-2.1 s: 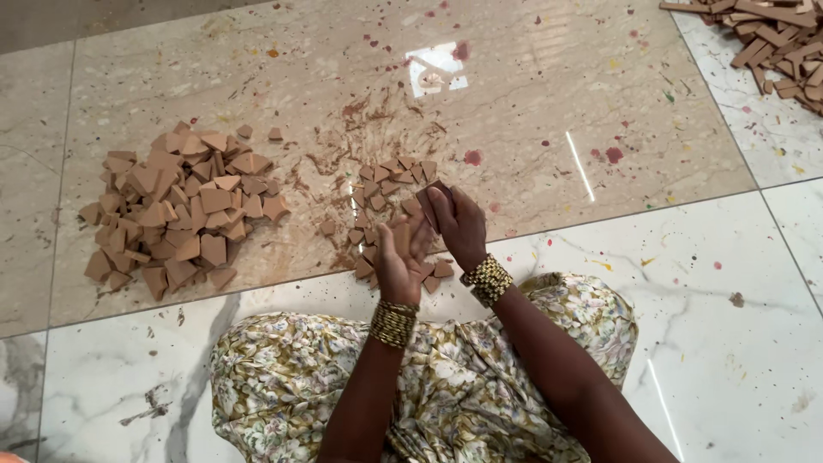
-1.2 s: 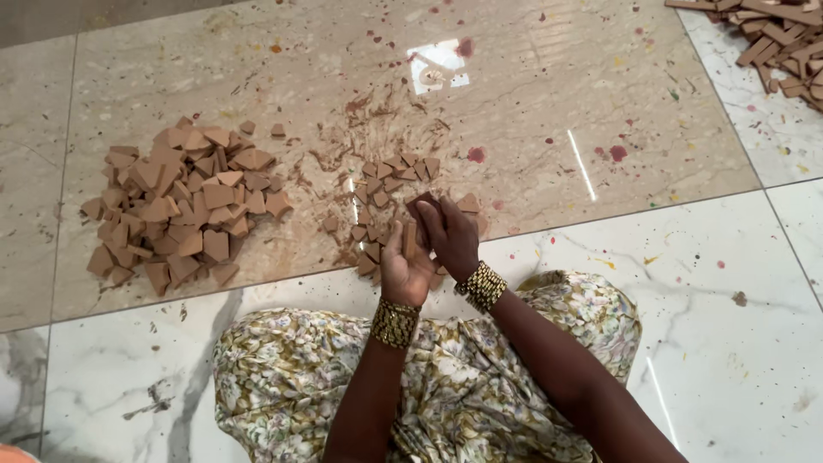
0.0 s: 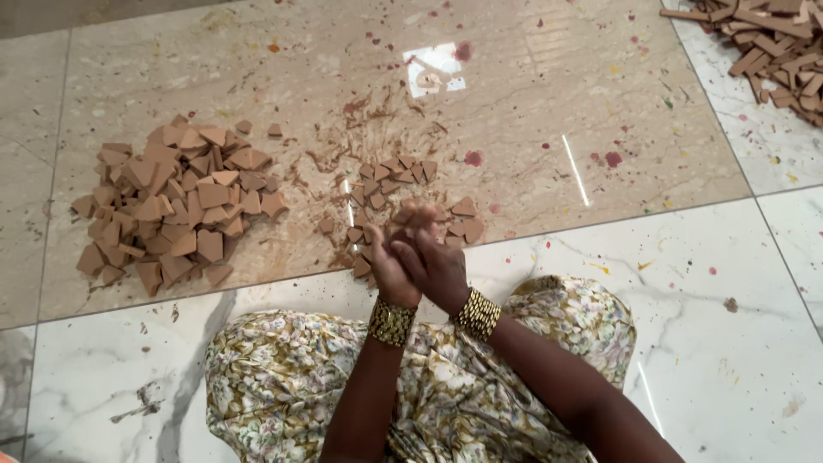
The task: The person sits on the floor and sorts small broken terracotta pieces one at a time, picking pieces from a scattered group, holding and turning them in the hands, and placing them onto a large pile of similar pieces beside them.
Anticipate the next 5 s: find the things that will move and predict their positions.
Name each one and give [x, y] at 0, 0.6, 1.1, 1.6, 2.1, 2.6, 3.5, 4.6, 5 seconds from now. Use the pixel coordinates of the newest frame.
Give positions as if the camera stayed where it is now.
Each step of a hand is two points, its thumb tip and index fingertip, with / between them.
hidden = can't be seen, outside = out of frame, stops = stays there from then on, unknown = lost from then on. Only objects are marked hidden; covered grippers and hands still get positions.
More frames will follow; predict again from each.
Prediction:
dark maroon sandpaper piece: [404, 240] [416, 220] [422, 217] [429, 217] [410, 245] [443, 198] [407, 227] [412, 216] [400, 239]
flat tapered terracotta piece: hidden [399, 241] [413, 244] [401, 239] [406, 241] [410, 243] [398, 245] [398, 238] [389, 228]
left hand: [363, 227]/[415, 213] [364, 240]/[384, 219] [394, 252]/[417, 217] [378, 257]/[412, 233] [398, 264]/[423, 239] [385, 243]/[422, 243] [376, 222]/[399, 215] [374, 219]/[389, 222] [373, 218]/[392, 219]
right hand: [400, 236]/[408, 233] [419, 223]/[432, 230] [419, 223]/[426, 227] [425, 221]/[426, 228] [408, 241]/[423, 239] [441, 199]/[445, 202] [409, 233]/[417, 224] [409, 227]/[422, 229] [402, 234]/[404, 236]

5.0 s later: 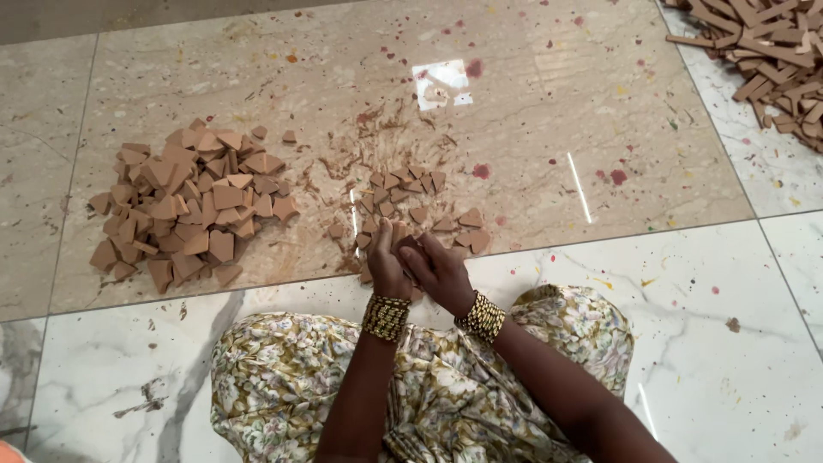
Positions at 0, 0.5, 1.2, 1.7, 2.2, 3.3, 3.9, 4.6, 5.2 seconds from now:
dark maroon sandpaper piece: [408, 247] [429, 219] [422, 215] [410, 219] [414, 224] [417, 233] [406, 228] [403, 254] [398, 256]
flat tapered terracotta piece: [396, 235] [408, 244] [410, 240] [404, 238] [398, 236] hidden [397, 253] [392, 248] [396, 260]
left hand: [381, 225]/[400, 228] [393, 224]/[412, 229] [399, 226]/[410, 235] [392, 225]/[408, 221] [386, 218]/[404, 227] [382, 223]/[400, 236] [362, 222]/[393, 211] [355, 233]/[395, 214] [350, 237]/[396, 207]
right hand: [410, 242]/[412, 244] [434, 219]/[430, 211] [430, 221]/[428, 220] [414, 232]/[426, 237] [424, 227]/[423, 212] [415, 235]/[417, 231] [407, 236]/[407, 234] [399, 250]/[405, 246] [395, 257]/[402, 242]

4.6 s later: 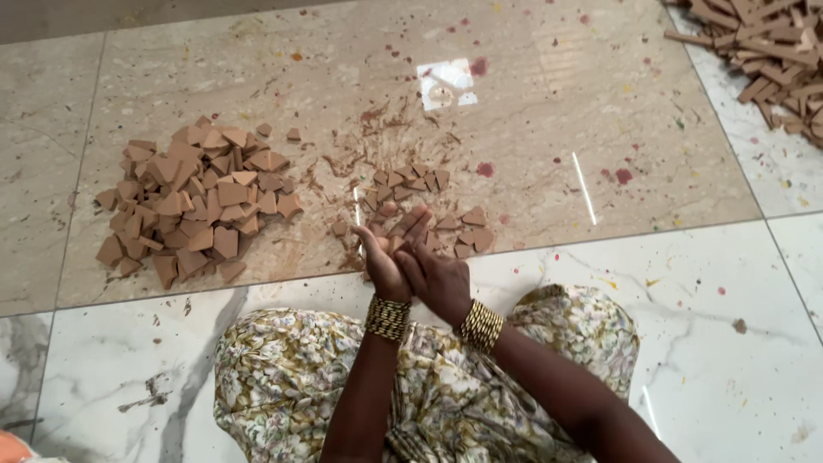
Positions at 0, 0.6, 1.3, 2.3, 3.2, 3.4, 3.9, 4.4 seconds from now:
dark maroon sandpaper piece: [406, 252] [401, 254] [405, 251] [398, 272] [402, 250] [405, 249] [408, 239] [402, 258]
flat tapered terracotta piece: [395, 246] [399, 258] [404, 272] hidden [398, 271] [400, 270] [401, 261] hidden
left hand: [358, 230]/[399, 212] [354, 234]/[400, 205] [354, 244]/[402, 219] [337, 257]/[385, 221] [371, 252]/[406, 276] [380, 255]/[404, 255] [371, 249]/[403, 233] [375, 250]/[412, 235]
right hand: [403, 248]/[408, 244] [399, 255]/[406, 240] [401, 258]/[412, 249] [390, 274]/[404, 261] [403, 260]/[407, 254] [409, 250]/[416, 248] [399, 258]/[410, 245] [401, 261]/[413, 253]

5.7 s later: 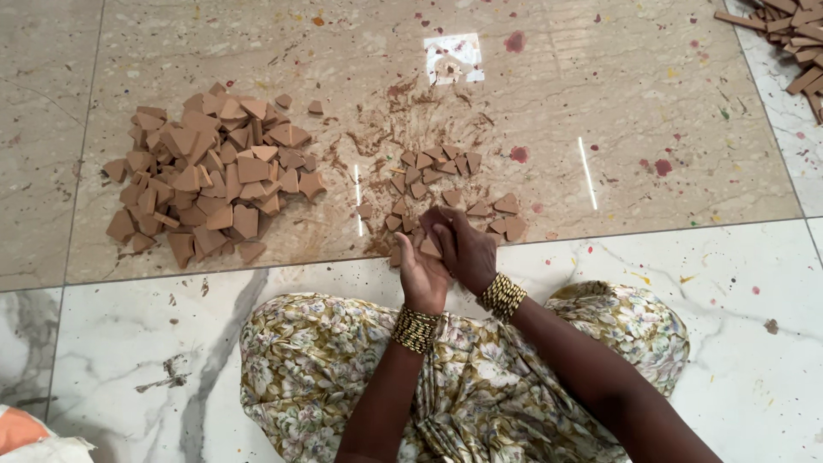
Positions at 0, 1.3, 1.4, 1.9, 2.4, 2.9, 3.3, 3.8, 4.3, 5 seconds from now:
dark maroon sandpaper piece: [433, 220] [425, 233] [423, 245] [423, 265] [429, 237] [429, 225] [420, 219] [410, 212] [414, 238] [416, 221]
flat tapered terracotta piece: [431, 246] hidden hidden [401, 250] [412, 247] [421, 244] [420, 251] [409, 242] [404, 240] [399, 227]
left hand: [395, 237]/[427, 224] [376, 234]/[422, 221] [374, 237]/[419, 223] [352, 232]/[396, 205] [384, 225]/[425, 209] [396, 229]/[425, 224] [389, 218]/[418, 220] [378, 216]/[408, 231] [388, 217]/[403, 237] [393, 218]/[416, 230]
right hand: [434, 232]/[438, 222] [425, 245]/[428, 240] [425, 250]/[428, 246] [431, 263]/[426, 255] [424, 250]/[430, 233] [423, 230]/[420, 224] [423, 223]/[434, 221] [397, 217]/[417, 216] [400, 231]/[416, 234] [401, 226]/[421, 228]

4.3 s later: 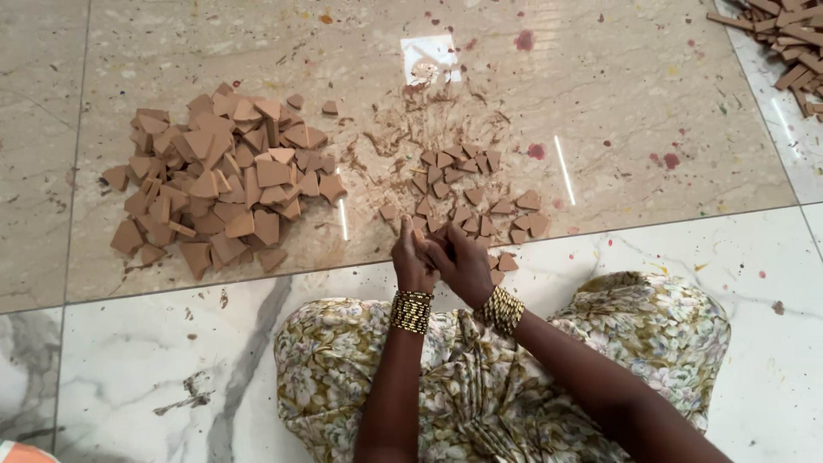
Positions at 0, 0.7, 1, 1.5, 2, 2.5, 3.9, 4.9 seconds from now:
dark maroon sandpaper piece: [438, 238] [438, 221] [446, 205] [439, 207] [437, 212] [431, 233] [314, 162] [509, 207]
flat tapered terracotta piece: [420, 240] [418, 228] [417, 222] [423, 227] [418, 227] [413, 227] hidden hidden
left hand: [404, 218]/[419, 238] [410, 219]/[432, 230] [395, 209]/[414, 206] [406, 215]/[429, 227] [409, 218]/[427, 218] [394, 217]/[413, 218] [272, 197]/[275, 177] [458, 195]/[455, 185]
right hand: [425, 232]/[440, 234] [424, 226]/[442, 228] [440, 209]/[451, 204] [431, 212]/[448, 208] [428, 214]/[445, 220] [422, 230]/[438, 235] [317, 165]/[315, 160] [508, 209]/[504, 206]

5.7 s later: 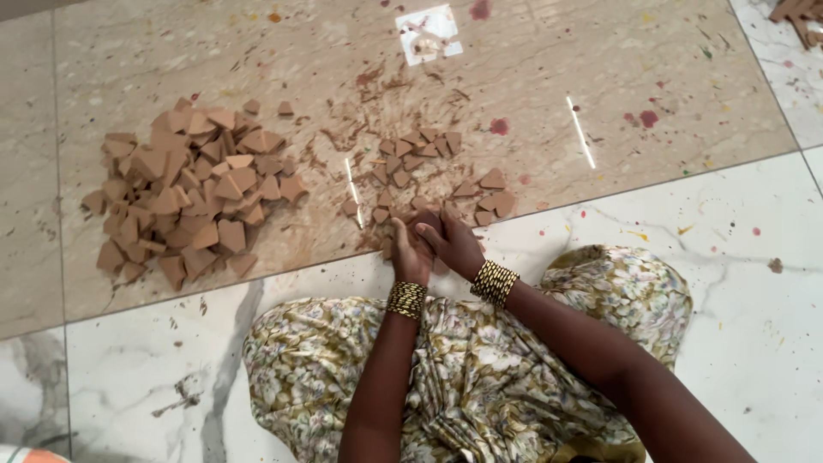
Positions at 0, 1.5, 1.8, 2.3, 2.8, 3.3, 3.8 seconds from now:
left hand: [390, 217]/[412, 210] [400, 223]/[427, 209] [401, 218]/[422, 199] [392, 218]/[421, 204] [385, 223]/[431, 213] [406, 228]/[429, 217] [368, 231]/[396, 222]
right hand: [421, 225]/[431, 209] [425, 216]/[440, 218] [431, 212]/[434, 207] [426, 225]/[431, 211] [431, 217]/[437, 204] [430, 219]/[437, 206] [414, 246]/[418, 236]

